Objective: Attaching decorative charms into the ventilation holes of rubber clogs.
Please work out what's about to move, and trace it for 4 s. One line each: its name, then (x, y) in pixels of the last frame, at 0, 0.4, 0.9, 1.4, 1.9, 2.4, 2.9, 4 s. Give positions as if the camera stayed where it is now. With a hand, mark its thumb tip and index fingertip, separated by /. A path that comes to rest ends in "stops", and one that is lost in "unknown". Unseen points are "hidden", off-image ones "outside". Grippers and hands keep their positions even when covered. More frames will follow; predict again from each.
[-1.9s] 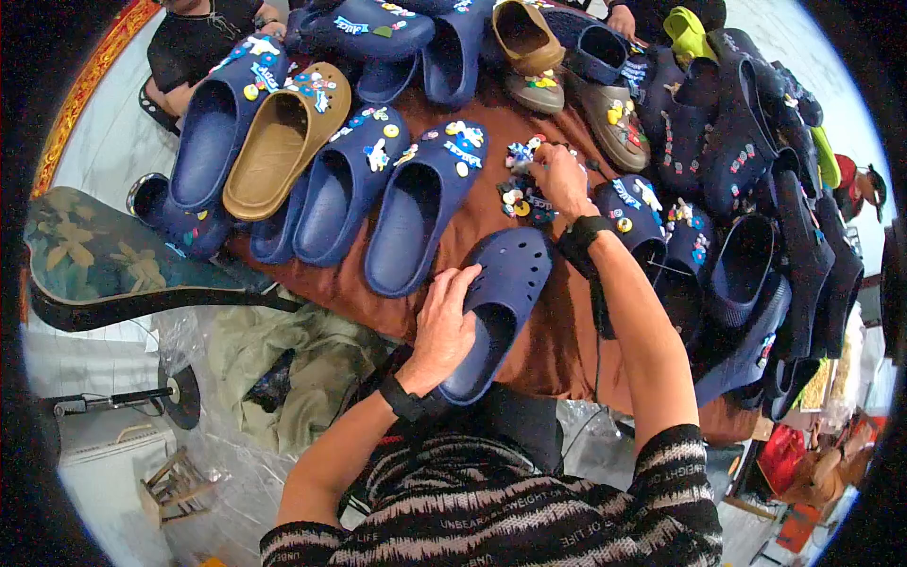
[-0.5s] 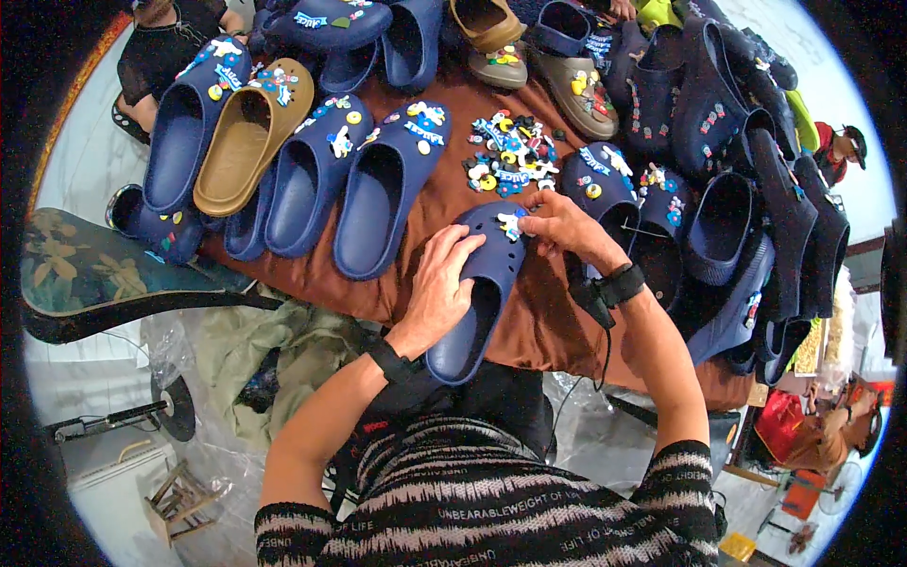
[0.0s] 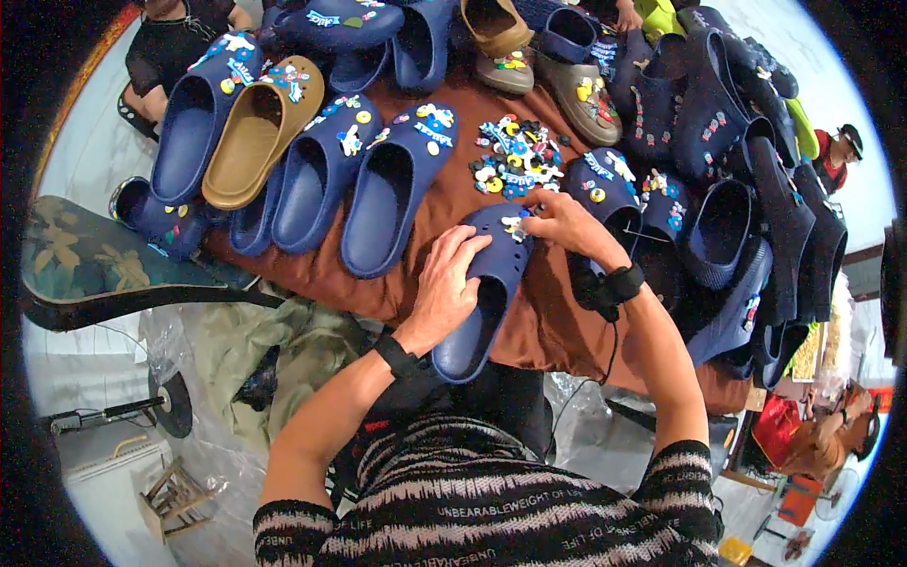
right hand: (522, 226)/(527, 210) (516, 227)/(522, 214) (516, 219)/(528, 214) (509, 225)/(518, 209) (510, 222)/(524, 209) (532, 193)/(534, 205) (522, 183)/(531, 176) (519, 241)/(518, 232)

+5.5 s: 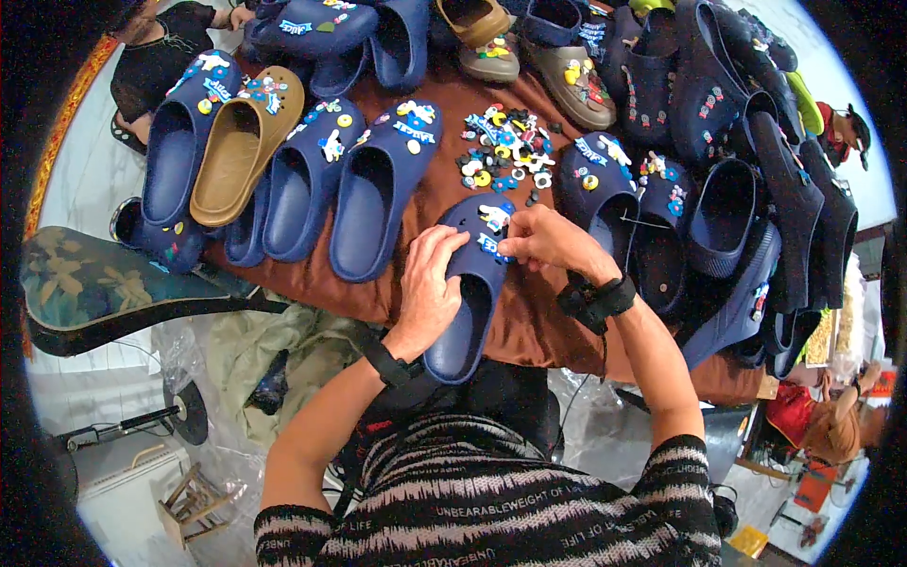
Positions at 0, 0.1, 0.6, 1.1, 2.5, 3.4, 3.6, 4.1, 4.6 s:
small white and yellow charm: hidden hidden hidden hidden (518, 217) (505, 266) (503, 262) (496, 263) (489, 262)
right hand: (500, 250)/(517, 252) (498, 251)/(517, 250) (503, 243)/(519, 239) (484, 239)/(500, 242) (519, 218)/(512, 205) (507, 263)/(506, 266) (505, 257)/(507, 265) (492, 262)/(517, 274) (483, 266)/(520, 279)

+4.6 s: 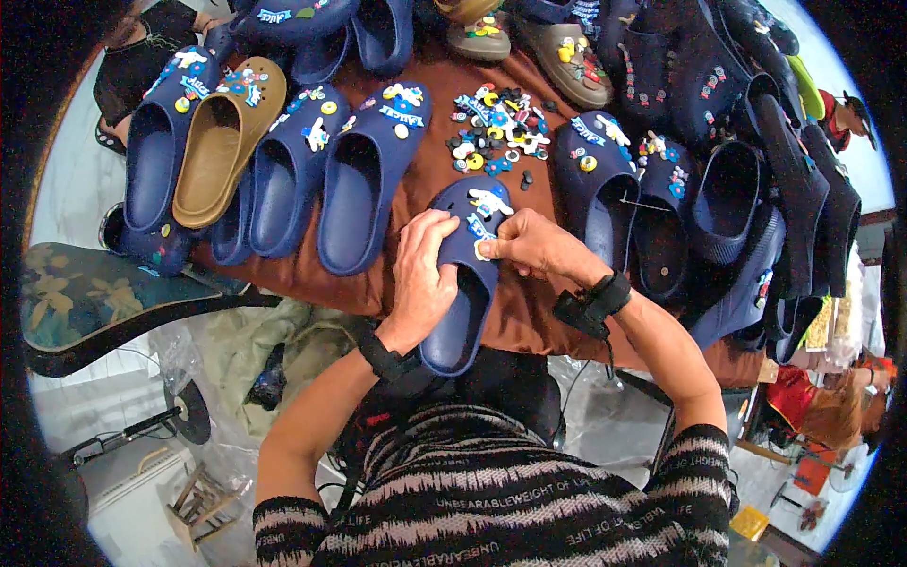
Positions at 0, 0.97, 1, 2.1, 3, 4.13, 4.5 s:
left hand: (441, 262)/(454, 222) (436, 265)/(453, 225) (436, 265)/(453, 225) (463, 268)/(491, 240) (460, 264)/(491, 244) (457, 261)/(482, 236) (460, 262)/(485, 234)
right hand: (477, 254)/(516, 266) (477, 255)/(504, 254) (474, 258)/(500, 255) (508, 251)/(509, 240) (506, 252)/(504, 238) (502, 250)/(505, 238) (507, 243)/(508, 233)

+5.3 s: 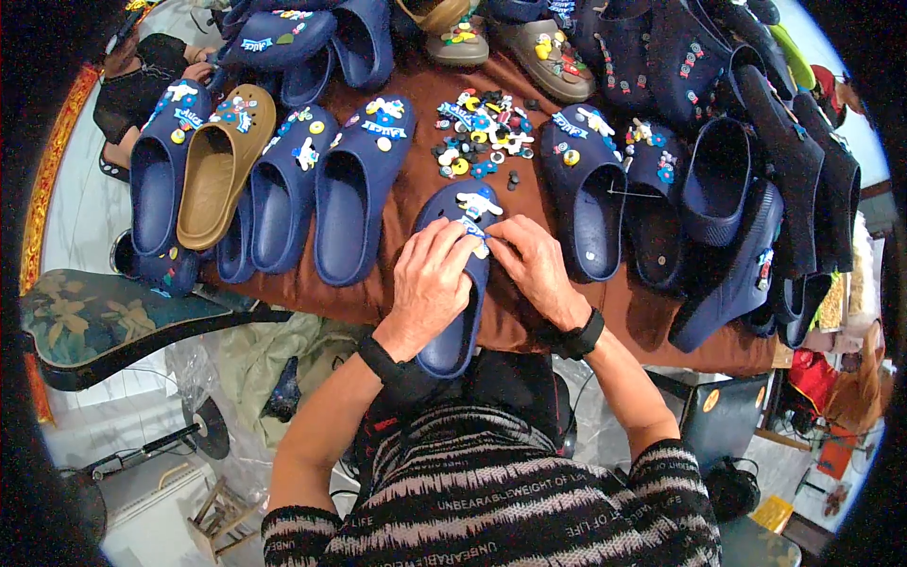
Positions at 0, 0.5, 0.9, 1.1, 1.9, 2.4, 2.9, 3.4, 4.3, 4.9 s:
left hand: (452, 265)/(473, 240) (449, 264)/(466, 233) (448, 265)/(467, 232) (451, 266)/(468, 234) (451, 266)/(476, 233) (447, 262)/(471, 228) (452, 236)/(451, 212) (475, 210)/(472, 186) (466, 207)/(470, 187) (462, 210)/(465, 193)
right hand: (491, 243)/(493, 234) (494, 259)/(490, 239) (492, 242)/(491, 243) (487, 239)/(490, 252) (487, 236)/(495, 245) (507, 180)/(521, 175) (513, 179)/(511, 178) (503, 221)/(502, 221) (482, 216)/(488, 213) (480, 222)/(488, 210)

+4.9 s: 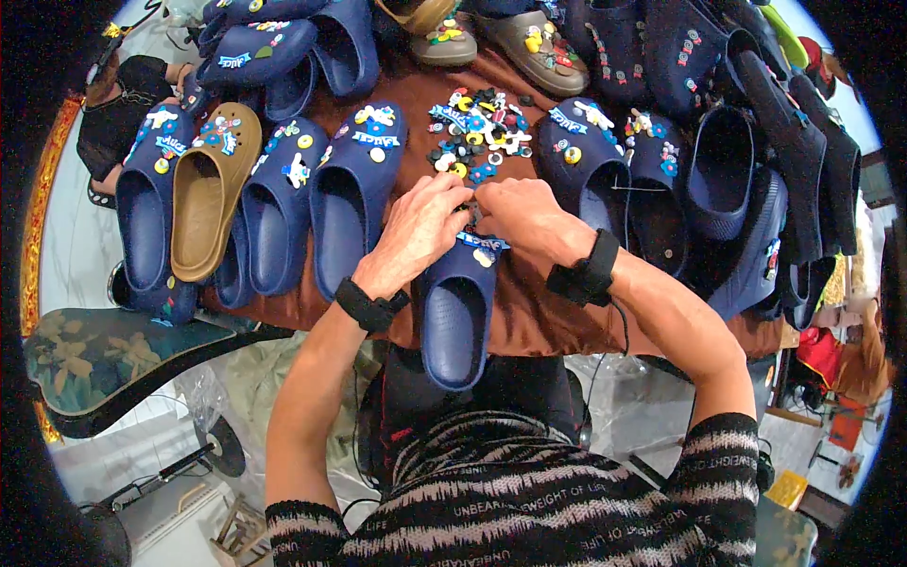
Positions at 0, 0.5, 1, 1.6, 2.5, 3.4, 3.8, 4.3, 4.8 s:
small pink charm: hidden (497, 221) (476, 225) (486, 214) (502, 198) hidden hidden (497, 197) (467, 206)
left hand: (463, 217)/(465, 198) (471, 222)/(470, 197) (466, 237)/(467, 218) (482, 270)/(471, 243) (484, 296)/(475, 252) (487, 295)/(481, 255) (494, 295)/(489, 257) stops
right hand: (482, 226)/(489, 213) (491, 212)/(502, 228) (476, 224)/(496, 224) (481, 238)/(494, 212) (496, 205)/(507, 204) (480, 213)/(466, 207) (500, 222)/(488, 222) (502, 202)/(494, 188) (476, 210)/(467, 199)

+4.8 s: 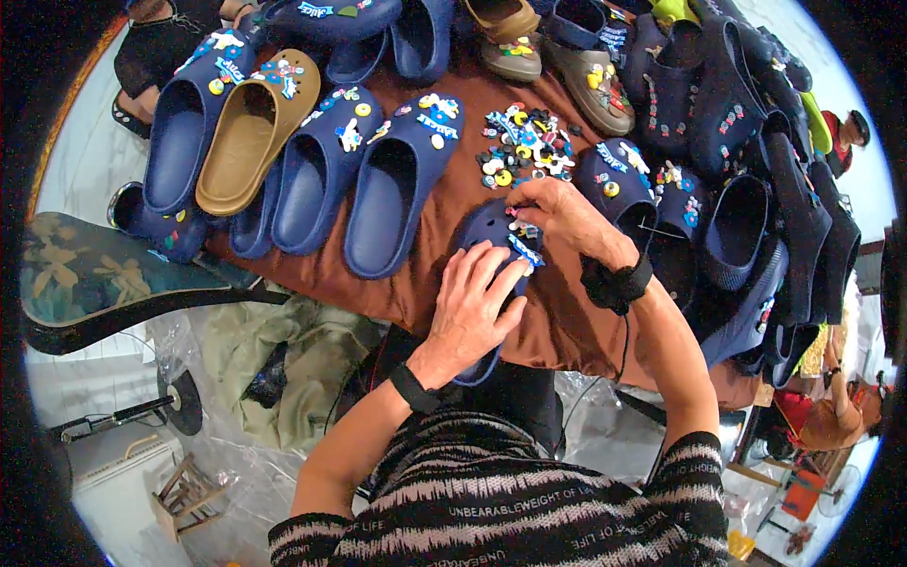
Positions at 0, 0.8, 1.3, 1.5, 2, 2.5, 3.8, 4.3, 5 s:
left hand: (518, 301)/(522, 263) (521, 301)/(525, 263) (520, 301)/(524, 264) (519, 302)/(524, 264) (520, 302)/(525, 266) (514, 298)/(505, 244) (512, 301)/(498, 252) (513, 304)/(500, 253) unknown
right hand: (515, 218)/(509, 206) (506, 205)/(497, 196) (512, 214)/(511, 208) (514, 217)/(513, 203) (500, 204)/(503, 198) (540, 197)/(541, 196) (562, 168)/(561, 159) (561, 142)/(561, 151) (561, 148)/(555, 146)

